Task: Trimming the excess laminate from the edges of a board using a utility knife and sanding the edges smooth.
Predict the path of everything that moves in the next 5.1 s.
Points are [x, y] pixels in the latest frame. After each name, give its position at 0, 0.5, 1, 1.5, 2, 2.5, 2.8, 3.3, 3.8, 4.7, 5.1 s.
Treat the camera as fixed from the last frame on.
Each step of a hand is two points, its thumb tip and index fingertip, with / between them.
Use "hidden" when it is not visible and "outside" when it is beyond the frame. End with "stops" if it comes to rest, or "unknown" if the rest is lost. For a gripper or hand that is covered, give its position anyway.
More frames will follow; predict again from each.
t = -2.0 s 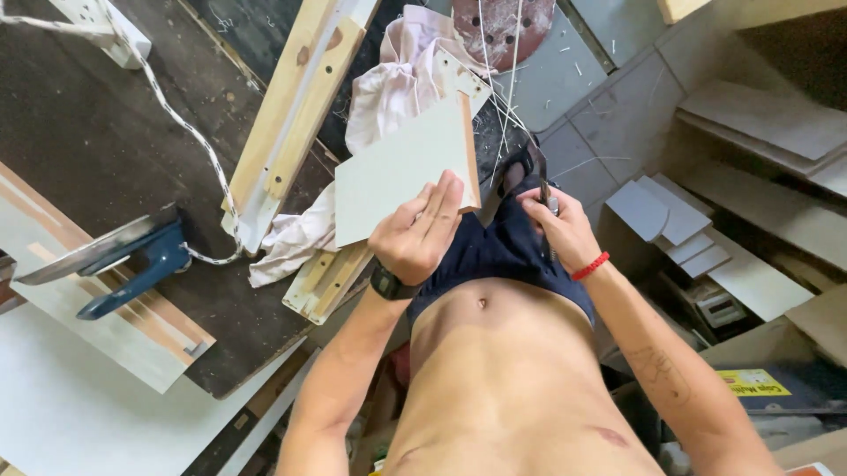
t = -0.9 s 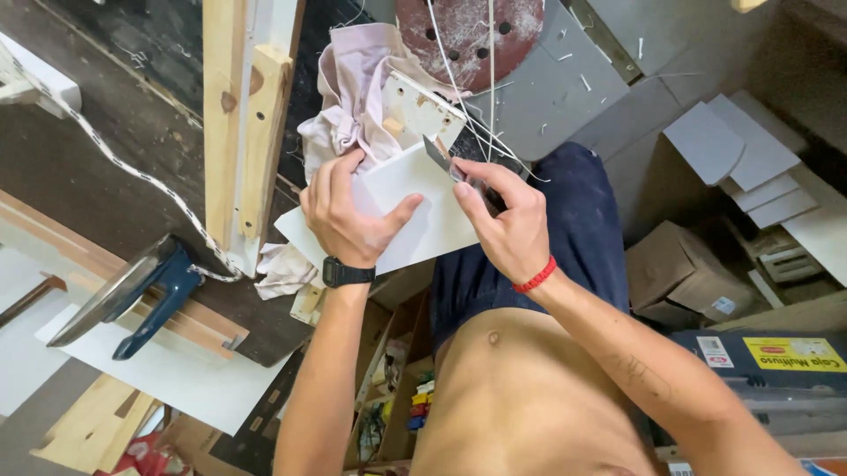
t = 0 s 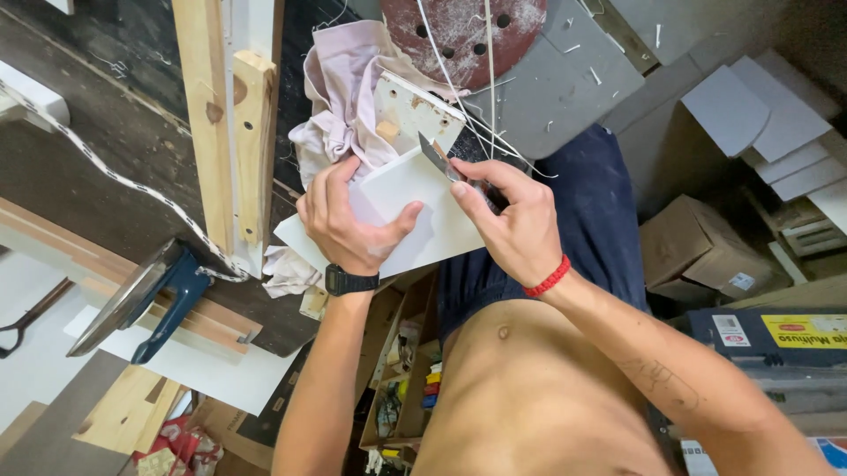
white laminated board: [386, 214] [390, 215] [389, 213] [388, 213] [388, 214] [383, 239] [381, 250] [374, 253] [369, 265] [363, 250] [365, 248]
utility knife: [466, 178] [469, 174] [464, 174] [461, 169] [463, 168] [468, 99] [469, 90] outside outside outside outside
round sanding disc: [463, 26] [463, 26] [463, 26] [463, 26] [463, 26] [463, 26] [463, 26] [463, 26] [463, 26] [507, 208] [393, 260]
left hand: [427, 208]/[357, 165] [429, 210]/[357, 164] [427, 209]/[356, 163] [426, 209]/[356, 164] [426, 212]/[354, 166] [428, 216]/[360, 174] [431, 220]/[365, 177] [417, 218]/[363, 181] [379, 252]/[332, 244] [377, 248]/[272, 238] [392, 230]/[266, 226]
right hand: [457, 185]/[454, 168] [469, 173]/[459, 160] [458, 179]/[452, 166] [455, 173]/[451, 164] [469, 171]/[458, 161] [438, 138]/[448, 148] [444, 128]/[462, 141] outside outside [608, 167]/[616, 178] [428, 232]/[386, 217]

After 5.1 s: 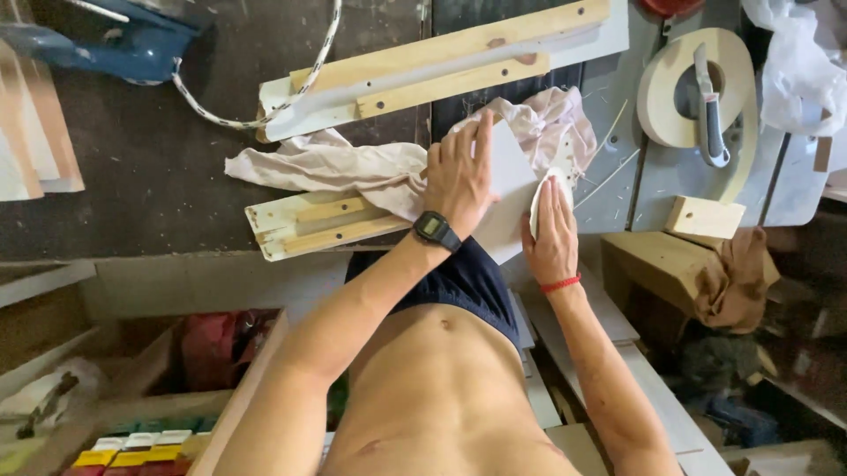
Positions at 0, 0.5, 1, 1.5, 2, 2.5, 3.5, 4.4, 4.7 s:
white laminated board: [496, 189] [491, 186] [480, 159] [476, 155] [476, 149] [475, 148] [477, 153] [472, 151] [468, 156]
round sanding disc: [549, 205] [537, 206] [533, 178] [557, 209] [565, 196] [559, 193] [539, 165] [509, 98] [499, 92]
left hand: [492, 198]/[486, 112] [488, 176]/[498, 124] [489, 162]/[477, 70] [468, 121]/[434, 82] [468, 116]/[435, 80] [466, 117]/[440, 78] [469, 117]/[449, 76] [462, 121]/[449, 77] [462, 124]/[448, 80]
right hand: [526, 214]/[542, 182] [527, 218]/[546, 186] [525, 202]/[528, 158] [542, 230]/[537, 195] [558, 216]/[542, 184] [551, 217]/[537, 183] [535, 197]/[518, 153] [482, 126]/[493, 85] [480, 124]/[477, 80]

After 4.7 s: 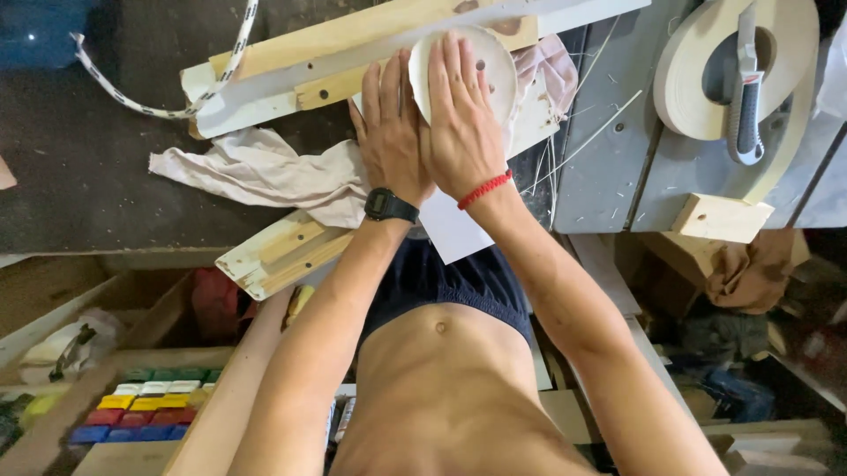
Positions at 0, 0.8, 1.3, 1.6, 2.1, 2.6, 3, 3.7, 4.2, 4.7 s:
white laminated board: [433, 152] [441, 151] [448, 148] [451, 145] [450, 143] [452, 147] [454, 155] [462, 163] [461, 164] [457, 169]
round sanding disc: [463, 79] [495, 133] [495, 130] [527, 204] [533, 217] [520, 196] [599, 285] [596, 283] [521, 241] [522, 222]
left hand: [427, 110]/[404, 57] [433, 103]/[405, 55] [438, 105]/[411, 58] [439, 107]/[412, 56] [437, 107]/[409, 58] [437, 106]/[410, 58] [473, 113]/[448, 54] [472, 163]/[454, 116] [494, 136]/[469, 68] [483, 121]/[451, 67]
right hand: [443, 117]/[440, 59] [485, 159]/[478, 104] [483, 170]/[473, 107] [508, 235]/[506, 180] [514, 246]/[511, 193] [499, 229]/[491, 178] [589, 305]/[605, 268] [596, 287]/[596, 265] [515, 253]/[516, 230] [507, 238]/[512, 216]

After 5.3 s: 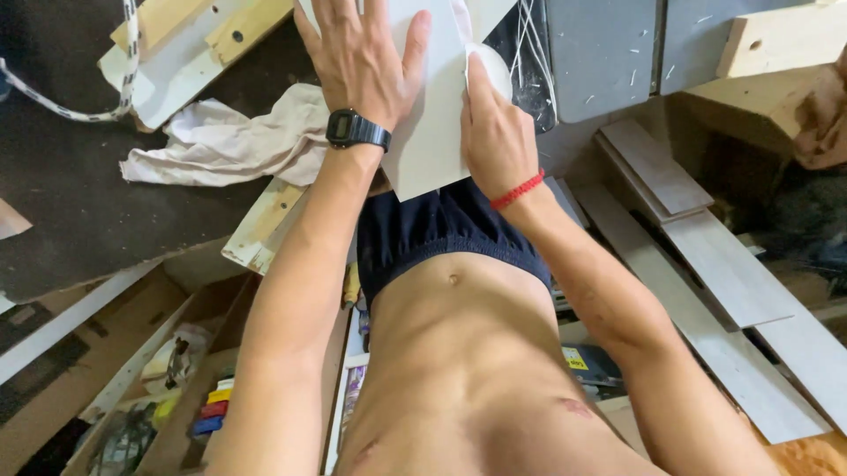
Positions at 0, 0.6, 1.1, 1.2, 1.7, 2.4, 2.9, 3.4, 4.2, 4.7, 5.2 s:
white laminated board: [404, 79] [400, 78] [398, 68] [398, 64] [405, 64] [404, 71] [409, 82] [416, 79] [409, 81] [394, 86] [385, 81]
round sanding disc: [488, 82] [483, 80] [478, 45] [476, 40] outside [516, 159] [604, 197] [618, 213] [557, 193] [579, 135] [565, 105]
left hand: [424, 14]/outside [424, 19]/outside [423, 16]/outside [423, 18]/outside [409, 19]/outside [394, 11]/outside [466, 95]/[478, 34] [476, 239]/[496, 229] [452, 173]/[488, 86] [474, 92]/outside [471, 77]/outside
right hand: [473, 113]/[473, 74] [467, 105]/[464, 60] [462, 59]/[454, 2] [457, 58]/[451, 4] [437, 6]/outside [512, 188]/[473, 164] [600, 230]/[601, 198] [618, 237]/[617, 206] [563, 215]/[551, 201] [574, 162]/[565, 140] [531, 131]/[514, 109]

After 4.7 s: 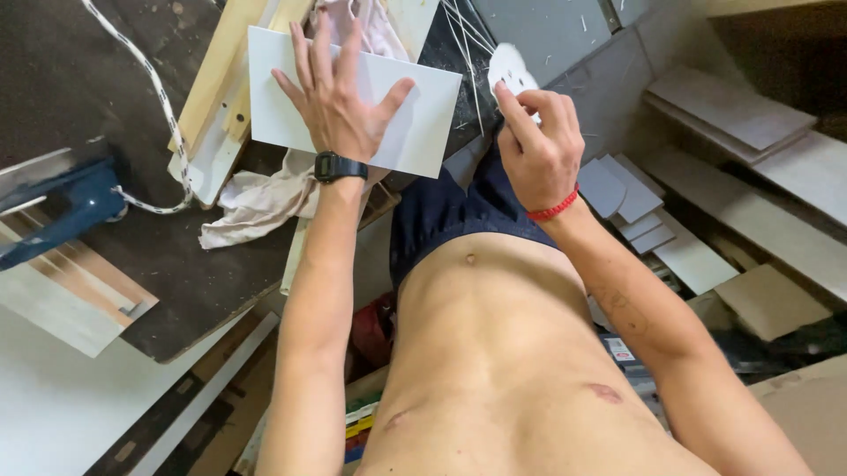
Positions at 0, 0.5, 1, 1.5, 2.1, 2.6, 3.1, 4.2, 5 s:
white laminated board: [353, 103] [345, 102] [343, 102] [345, 103] [346, 104] [348, 105] [346, 99] [354, 108] [317, 153]
round sanding disc: [512, 82] [496, 62] [478, 64] [494, 39] [495, 41] [557, 5] [544, 11] [586, 74] [501, 95]
left hand: [415, 82]/[355, 20] [408, 71]/[347, 12] [406, 70]/[347, 12] [408, 71]/[349, 14] [407, 71]/[350, 16] [403, 71]/[349, 21] [401, 69]/[350, 21] [436, 39]/[419, 69] [433, 154]/[371, 147]
right hand: [524, 110]/[496, 90] [477, 97]/[451, 83] [468, 104]/[444, 94] [478, 91]/[451, 81] [477, 85]/[451, 75] [543, 22]/[512, 1] [519, 42]/[494, 28] [621, 73]/[608, 56] [520, 104]/[502, 66]

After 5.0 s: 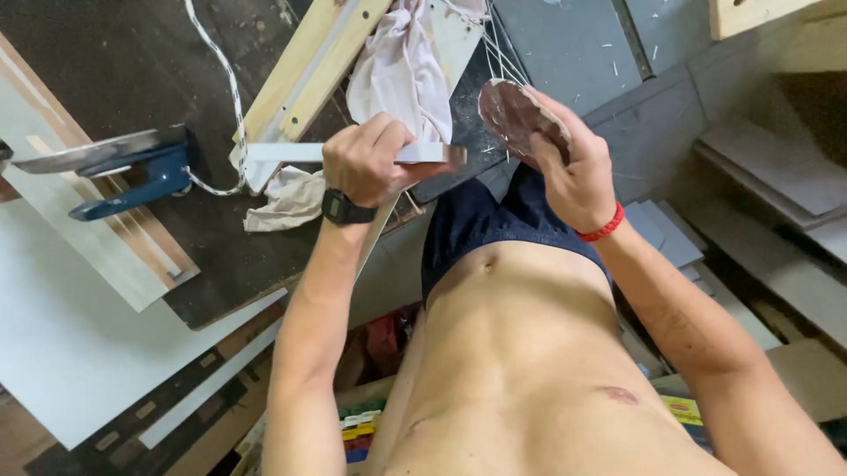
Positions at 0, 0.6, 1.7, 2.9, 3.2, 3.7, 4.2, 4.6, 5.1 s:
white laminated board: [355, 153] [352, 167] [354, 161] [343, 163] [342, 160] [310, 183] [307, 182] [323, 184] [348, 196]
round sanding disc: [523, 122] [444, 119] [460, 100] [460, 103] [434, 104] [417, 122] [332, 154] [345, 158] [407, 140]
left hand: [455, 167]/[402, 154] [391, 138]/[382, 149] [393, 123]/[385, 140] [419, 136]/[379, 148] [420, 133]/[380, 145] [309, 216]/[236, 177] [322, 186]/[293, 186] [328, 186]/[304, 188] [323, 214]/[334, 212]
right hand: [539, 131]/[526, 96] [454, 142]/[441, 99] [474, 129]/[467, 100] [467, 149]/[464, 112] [452, 153]/[436, 119] [440, 163]/[409, 137] [365, 164]/[318, 172] [374, 167]/[332, 174] [430, 165]/[400, 154]

